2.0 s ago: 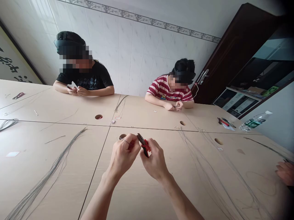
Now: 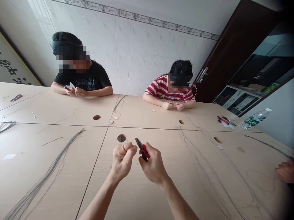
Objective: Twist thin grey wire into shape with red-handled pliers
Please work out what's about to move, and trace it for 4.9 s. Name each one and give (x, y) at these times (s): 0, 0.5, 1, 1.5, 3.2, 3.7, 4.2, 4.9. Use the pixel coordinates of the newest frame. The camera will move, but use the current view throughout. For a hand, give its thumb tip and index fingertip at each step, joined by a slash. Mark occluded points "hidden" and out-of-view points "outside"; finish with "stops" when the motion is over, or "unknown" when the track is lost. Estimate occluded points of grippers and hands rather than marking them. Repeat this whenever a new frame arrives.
red-handled pliers: (142, 149) (142, 148) (141, 149) (140, 149) (160, 141) (152, 146) (151, 144) (149, 148)
thin grey wire strand: (135, 149) (134, 149) (133, 149) (131, 150) (129, 148) (135, 162) (127, 147) (138, 143)
right hand: (143, 158)/(145, 157) (142, 156)/(145, 155) (142, 156)/(146, 156) (141, 155)/(143, 155) (159, 146)/(160, 147) (154, 149)/(154, 152) (151, 148)/(153, 151) (151, 153)/(151, 155)

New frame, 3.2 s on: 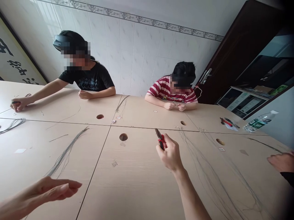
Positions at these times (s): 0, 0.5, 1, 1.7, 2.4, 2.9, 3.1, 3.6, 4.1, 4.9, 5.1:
red-handled pliers: (161, 139) (153, 143) (151, 142) (150, 146) (148, 146) (146, 149) (145, 149) (145, 149) (144, 149) stops
thin grey wire strand: (131, 145) (136, 158) (129, 144) (139, 140) (135, 159) (126, 143) (133, 144) stops
right hand: (160, 144)/(161, 145) (155, 147)/(154, 149) (151, 146)/(153, 149) (151, 150)/(151, 152) (149, 151)/(150, 153) (146, 155)/(149, 159) (146, 156)/(148, 158) (146, 155)/(145, 156) stops

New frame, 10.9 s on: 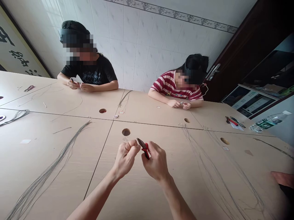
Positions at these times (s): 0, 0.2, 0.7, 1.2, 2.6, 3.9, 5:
red-handled pliers: (144, 148) (144, 148) (145, 146) (152, 143) (148, 144) stops
left hand: (137, 147)/(128, 153) (137, 148)/(127, 154) (137, 146)/(128, 153) (135, 143)/(135, 150) (140, 146)/(143, 147) (138, 145)/(140, 147) (138, 142)/(138, 149)
right hand: (148, 152)/(147, 155) (148, 153)/(148, 156) (147, 153)/(148, 154) (145, 147)/(146, 145) (144, 145)/(147, 149) stops

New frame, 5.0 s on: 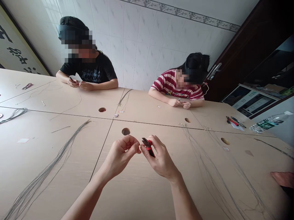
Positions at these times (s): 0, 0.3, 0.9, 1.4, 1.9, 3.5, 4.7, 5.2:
red-handled pliers: (148, 146) (150, 145) (150, 146) (150, 145) (153, 143) (166, 137) (151, 136) (150, 132)
thin grey wire strand: (139, 146) (140, 146) (140, 146) (140, 146) (141, 146) (100, 155) (133, 151) (136, 132)
right hand: (144, 147)/(145, 151) (144, 146)/(146, 149) (144, 146)/(147, 151) (143, 147)/(145, 150) (143, 147)/(146, 153) (165, 137)/(166, 141) (147, 136)/(149, 139) (146, 132)/(148, 135)

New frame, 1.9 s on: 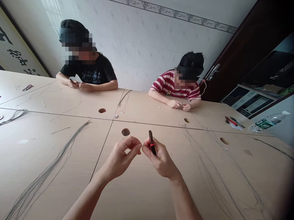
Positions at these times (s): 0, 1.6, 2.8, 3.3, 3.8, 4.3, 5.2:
red-handled pliers: (152, 143) (166, 137) (151, 136) (149, 132) (143, 138) (152, 138) (150, 135)
thin grey wire strand: (141, 146) (100, 155) (133, 150) (136, 132) (127, 134) (141, 135) (133, 127)
right hand: (143, 146)/(146, 152) (164, 137)/(165, 140) (147, 136)/(148, 139) (146, 132)/(147, 135) (140, 138)/(141, 140) (148, 137)/(149, 139) (147, 134)/(148, 137)

